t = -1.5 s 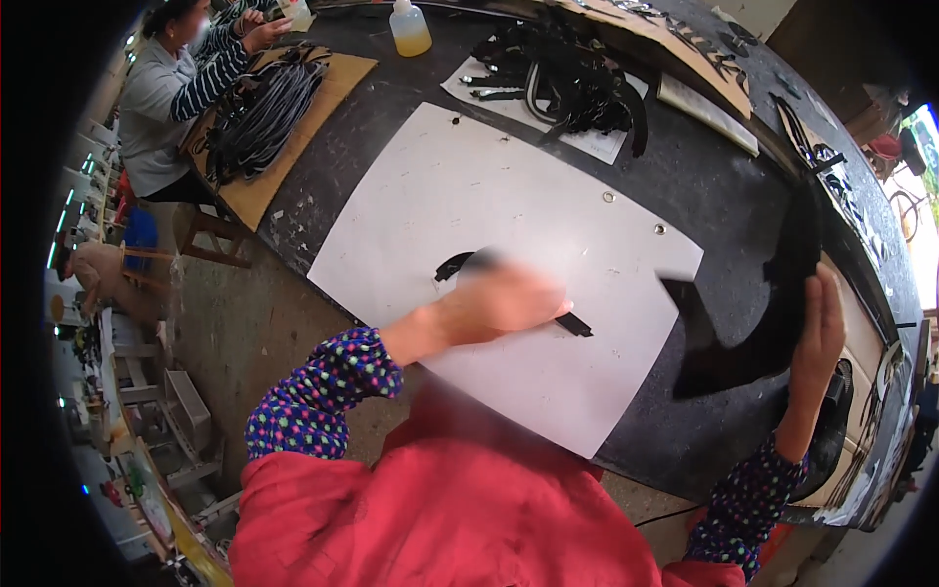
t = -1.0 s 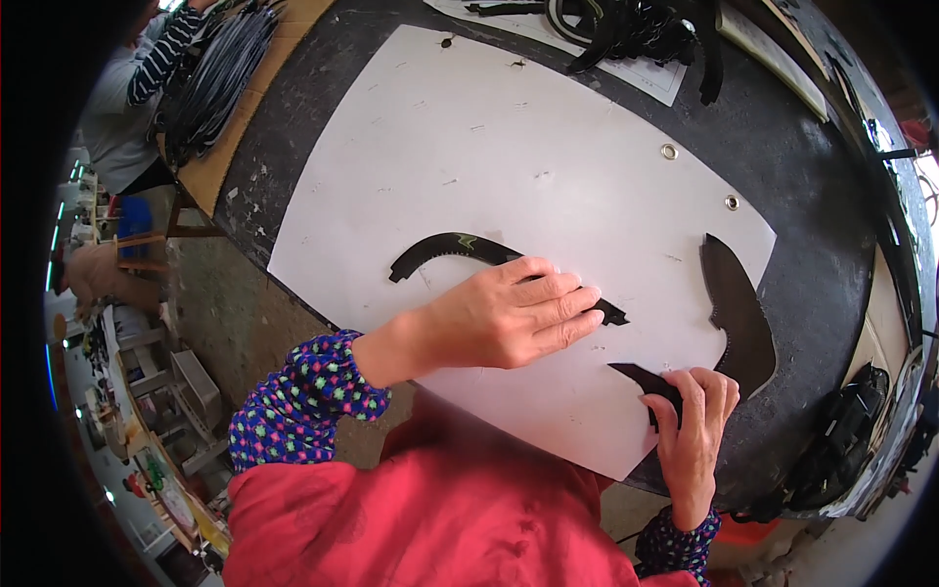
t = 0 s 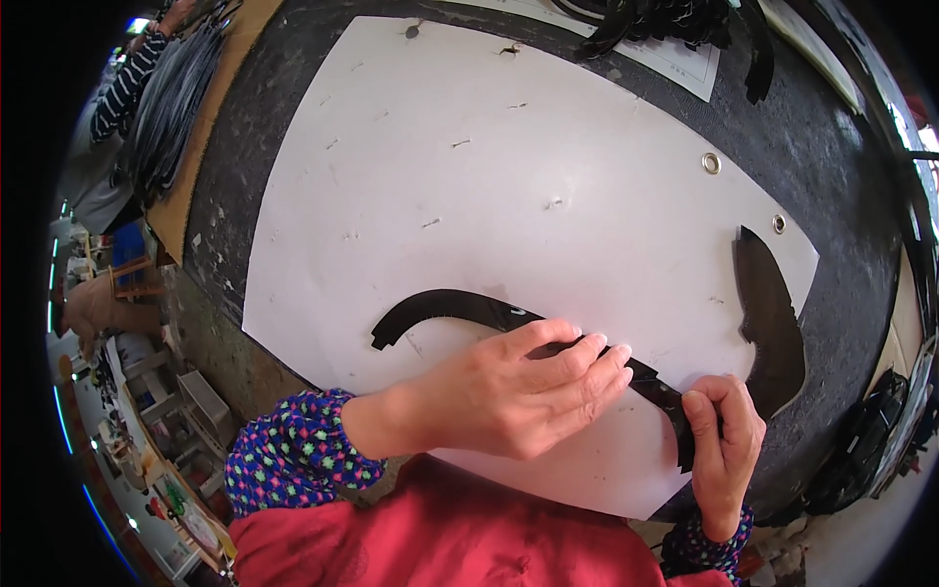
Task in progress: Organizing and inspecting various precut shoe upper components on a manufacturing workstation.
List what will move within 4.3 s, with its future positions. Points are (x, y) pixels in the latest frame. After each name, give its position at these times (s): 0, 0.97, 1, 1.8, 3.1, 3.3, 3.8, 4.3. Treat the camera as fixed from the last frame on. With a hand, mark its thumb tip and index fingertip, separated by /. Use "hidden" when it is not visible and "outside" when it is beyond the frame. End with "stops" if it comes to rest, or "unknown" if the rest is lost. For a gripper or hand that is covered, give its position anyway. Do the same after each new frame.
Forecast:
curved black trim strip: (508, 316) (508, 320) (508, 320) (508, 322) (523, 273) (513, 272) (520, 274) (535, 279)
black shoe upper panel: (775, 374) (775, 372) (774, 372) (774, 371) (790, 366) (793, 389) (781, 383) (776, 378)
left hand: (585, 382)/(615, 373) (578, 384)/(611, 374) (577, 384)/(611, 374) (586, 388)/(626, 382) (470, 306)/(549, 311) (464, 303)/(529, 305) (467, 301)/(529, 298) (681, 460)/(747, 417)
right hand: (685, 395)/(694, 400) (684, 392)/(695, 396) (685, 391)/(695, 395) (683, 386)/(692, 392) (729, 366)/(737, 333) (737, 362)/(739, 318) (646, 239)/(649, 180) (805, 343)/(844, 318)

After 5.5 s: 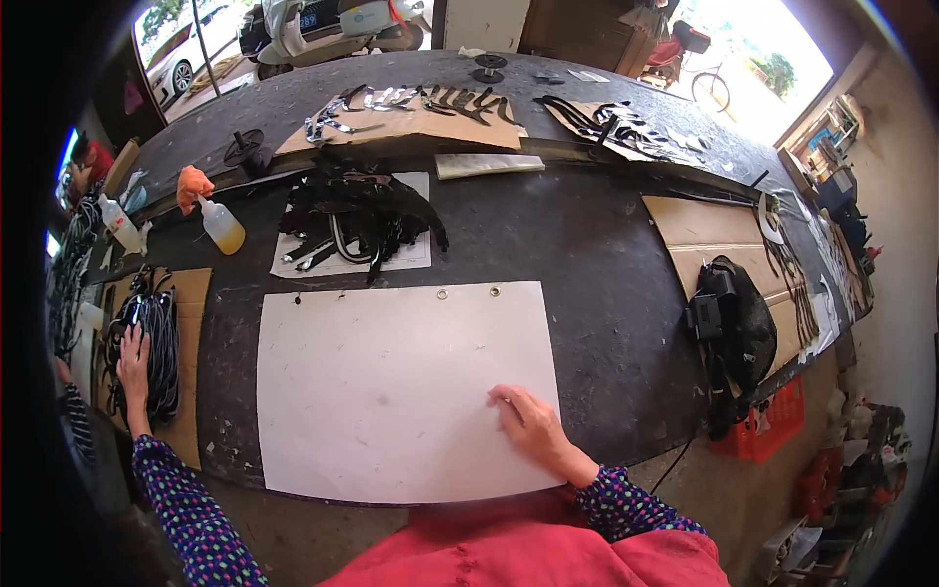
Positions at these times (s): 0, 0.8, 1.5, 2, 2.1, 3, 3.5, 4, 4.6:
black waist bag: (737, 326) (737, 326) (737, 326) (736, 317) (730, 316) (736, 321) (742, 321) (746, 331) (755, 328)
small black device box: (706, 316) (706, 316) (706, 316) (708, 318) (714, 318) (780, 310) (763, 323) (769, 318) (780, 311)
left hand: (142, 340)/(132, 325) (511, 328)/(515, 305) (518, 337)/(534, 310) (698, 320)/(664, 309) (703, 323)/(667, 307) (763, 320)/(745, 318) (707, 346)/(693, 334) (704, 343)/(697, 343) (759, 323)/(743, 319)
right hand: (501, 405)/(493, 393) (487, 405)/(482, 391) (672, 423)/(688, 395) (711, 347)/(728, 343) (716, 342)/(728, 339) (770, 329)/(769, 337) (764, 354)/(766, 312) (777, 352)/(769, 333) (764, 330)/(750, 327)

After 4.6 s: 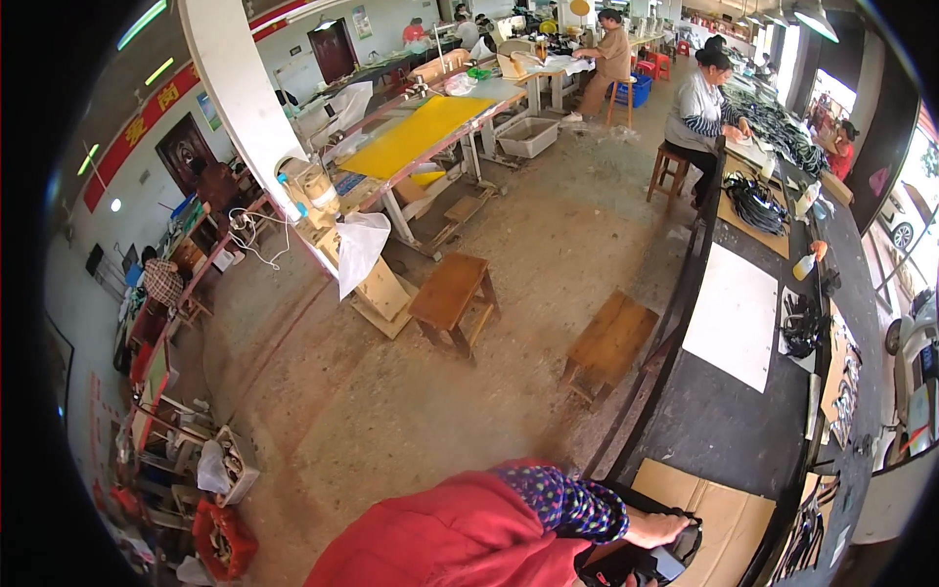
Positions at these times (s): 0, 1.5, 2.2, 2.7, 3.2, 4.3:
left hand: (674, 536)/(681, 528) (682, 533)/(682, 535) (703, 518)/(705, 514) (582, 529)/(576, 525) (568, 547)/(566, 546) outside
right hand: (623, 577)/(632, 569) (694, 532)/(695, 532) outside (610, 541)/(590, 547) (621, 560)/(618, 562) outside

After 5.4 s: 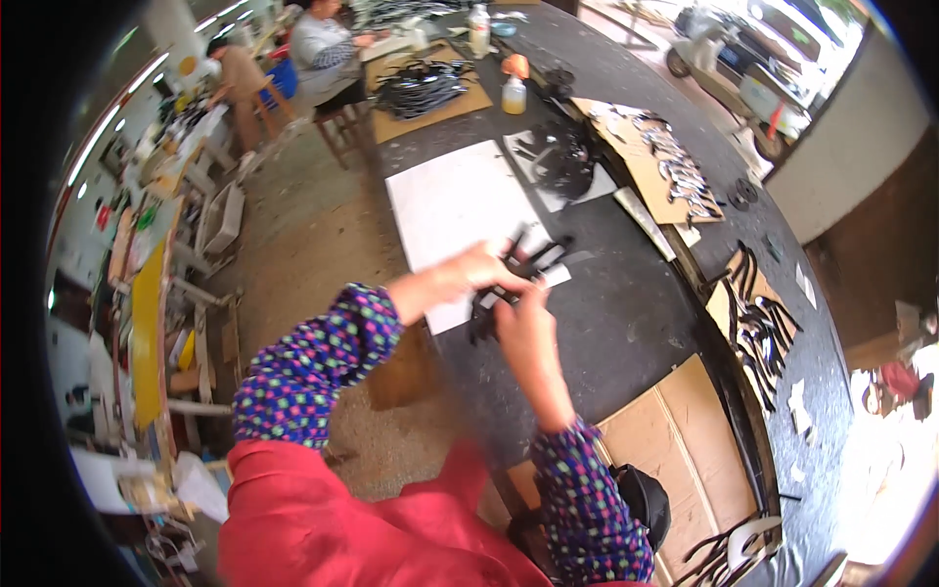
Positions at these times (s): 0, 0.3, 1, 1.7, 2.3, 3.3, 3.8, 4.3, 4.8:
bunch of black curved strips: (516, 279) (471, 224) stops
white shoe upper with black trim: (750, 543) (750, 543) (746, 526) (764, 515) (757, 561) (546, 375) (343, 343) (447, 309) hidden
white and black shoe upper pieces: outside outside outside outside outside (642, 371) (593, 370) stops
left hand: (531, 290)/(530, 263) (442, 191)/(442, 168) (729, 514)/(730, 502) (751, 510)/(752, 500) (753, 545)/(752, 540) (454, 389)/(511, 369) (299, 370)/(313, 348) (396, 339)/(400, 310) (611, 439)/(636, 424)
right hand: (500, 303)/(527, 284) (479, 240)/(488, 237) (718, 536)/(743, 530) outside outside (596, 395)/(608, 361) (475, 345)/(465, 333) (503, 250)/(502, 249) (727, 576)/(730, 576)

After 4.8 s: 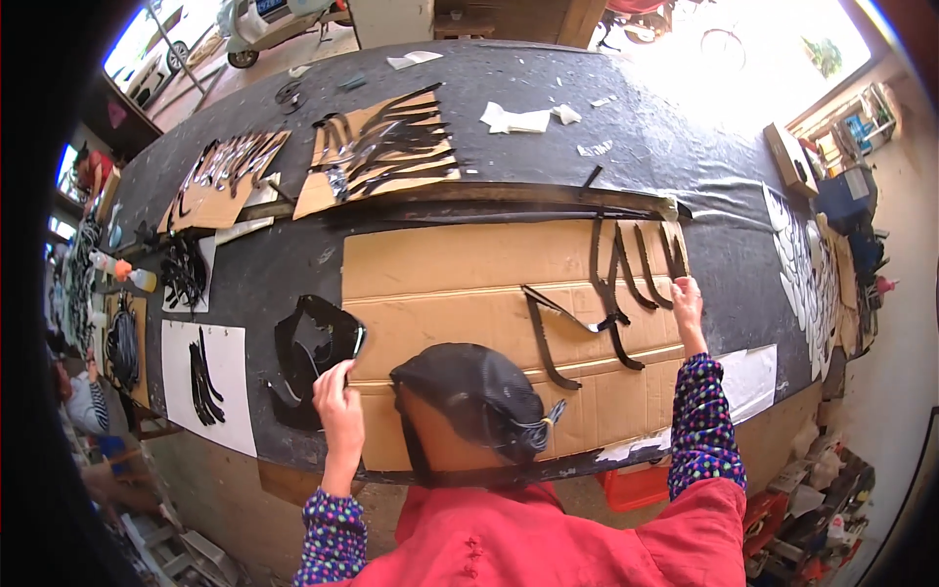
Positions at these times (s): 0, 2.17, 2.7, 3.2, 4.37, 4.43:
bunch of long black strips: (628, 286) (202, 393) (202, 393) (202, 393) hidden hidden
stack of white shoe uppers: (800, 279) (800, 279) (800, 279) (800, 279) (765, 252) (764, 251)
left hand: (352, 390)/(348, 360) (251, 402)/(239, 386) (543, 473)/(547, 458) (686, 417)/(692, 409) (773, 237)/(764, 211) (774, 240)/(765, 216)
right hand: (671, 284)/(675, 279) (332, 489)/(329, 481) (623, 536)/(617, 526) (687, 451)/(685, 447) (786, 245)/(793, 249) (785, 246)/(792, 249)

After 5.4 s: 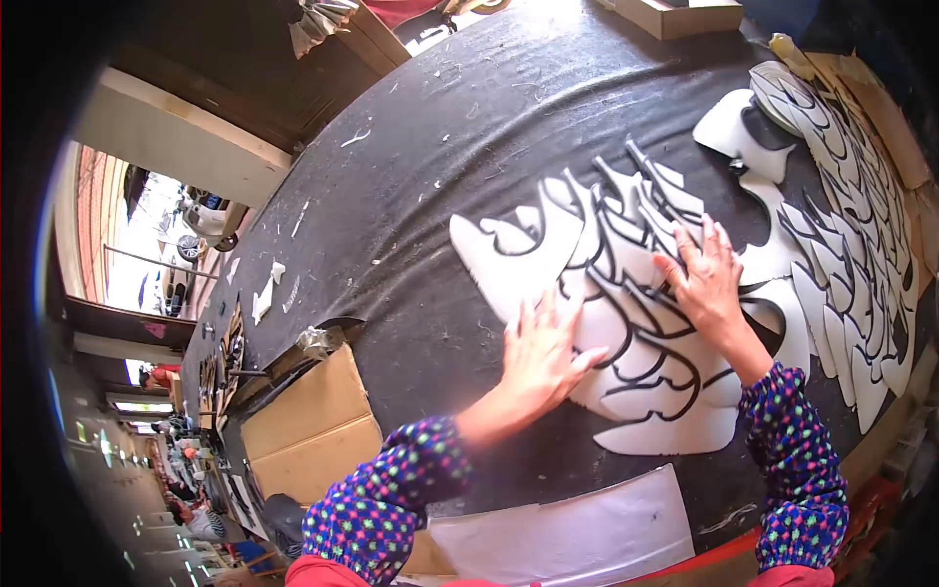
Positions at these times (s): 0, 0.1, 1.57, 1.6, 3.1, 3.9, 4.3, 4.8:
stack of white shoe uppers: (631, 301) (612, 313) (621, 322) (622, 324) (572, 331) (175, 424) (160, 532) (273, 509)
left hand: (611, 347)/(582, 286) (572, 381)/(545, 319) (615, 360)/(563, 309) (616, 358)/(564, 308) (615, 366)/(547, 306) (194, 478)/(165, 403) (172, 510)/(162, 502) (283, 527)/(267, 523)
right hand: (663, 254)/(687, 224) (648, 266)/(673, 229) (685, 284)/(717, 275) (686, 287)/(713, 279) (626, 260)/(626, 230) (129, 315)/(159, 309) (134, 483)/(138, 475) (252, 485)/(252, 464)

